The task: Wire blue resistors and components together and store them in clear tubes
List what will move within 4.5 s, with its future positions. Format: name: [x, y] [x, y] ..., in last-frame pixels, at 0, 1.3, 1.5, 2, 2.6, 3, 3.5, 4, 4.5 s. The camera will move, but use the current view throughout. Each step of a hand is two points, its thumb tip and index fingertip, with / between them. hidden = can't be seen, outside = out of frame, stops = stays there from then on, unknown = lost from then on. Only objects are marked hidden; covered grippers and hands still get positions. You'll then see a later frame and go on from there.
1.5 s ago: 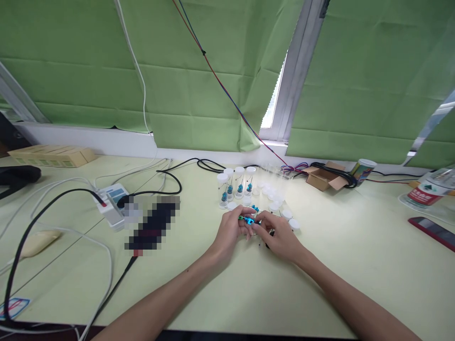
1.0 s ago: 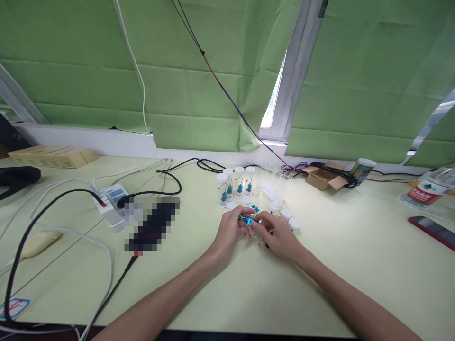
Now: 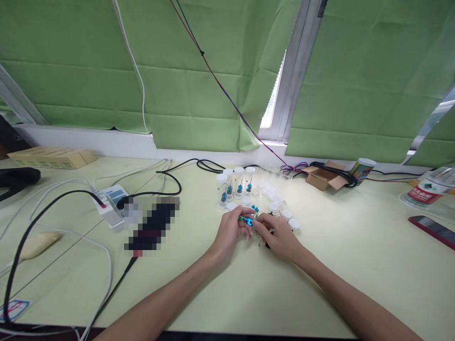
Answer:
right hand: [255, 223]/[258, 233] [256, 222]/[257, 229] [257, 221]/[262, 236] [255, 225]/[256, 224] [258, 219]/[264, 237] [254, 225]/[255, 225] [257, 220]/[264, 237] [255, 224]/[255, 229] [257, 220]/[264, 240]

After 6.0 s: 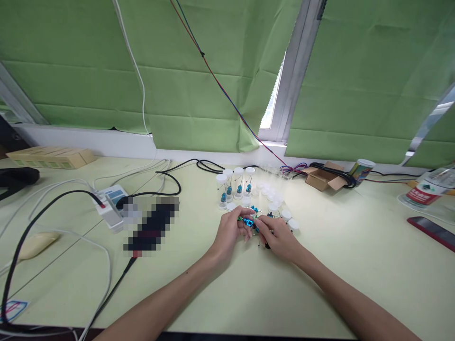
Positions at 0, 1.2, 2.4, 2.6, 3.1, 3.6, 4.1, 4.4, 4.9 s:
right hand: [257, 220]/[263, 238] [257, 220]/[264, 238] [257, 219]/[264, 238] [254, 223]/[256, 230] [254, 224]/[256, 231] [256, 221]/[260, 234] [254, 225]/[255, 230] [255, 223]/[258, 235] [253, 225]/[256, 235]

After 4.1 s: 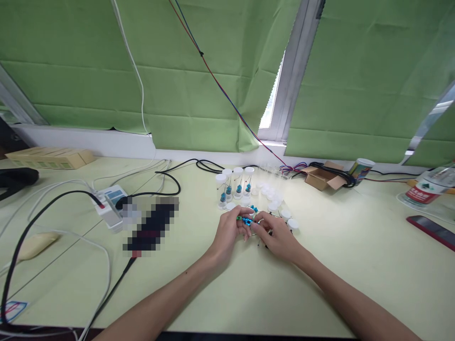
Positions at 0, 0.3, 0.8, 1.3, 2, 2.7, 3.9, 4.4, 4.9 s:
right hand: [253, 225]/[255, 229] [254, 223]/[258, 234] [253, 225]/[256, 235] [253, 226]/[257, 236] [252, 226]/[252, 226] [254, 224]/[254, 233] [255, 221]/[262, 238] [252, 227]/[254, 228] [255, 221]/[260, 235]

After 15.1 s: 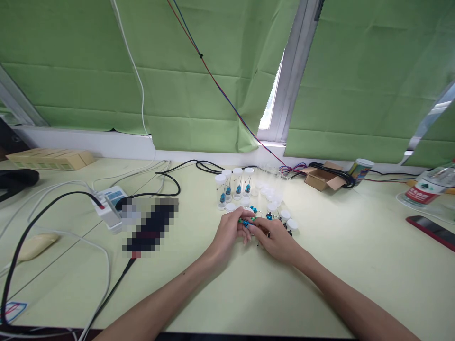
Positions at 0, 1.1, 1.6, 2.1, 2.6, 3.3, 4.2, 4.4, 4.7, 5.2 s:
right hand: [252, 227]/[259, 239] [252, 227]/[258, 239] [252, 227]/[258, 240] [253, 225]/[258, 240] [252, 228]/[253, 232] [252, 227]/[253, 229] [253, 226]/[255, 230] [254, 222]/[259, 236] [253, 224]/[256, 233] [254, 222]/[259, 237]

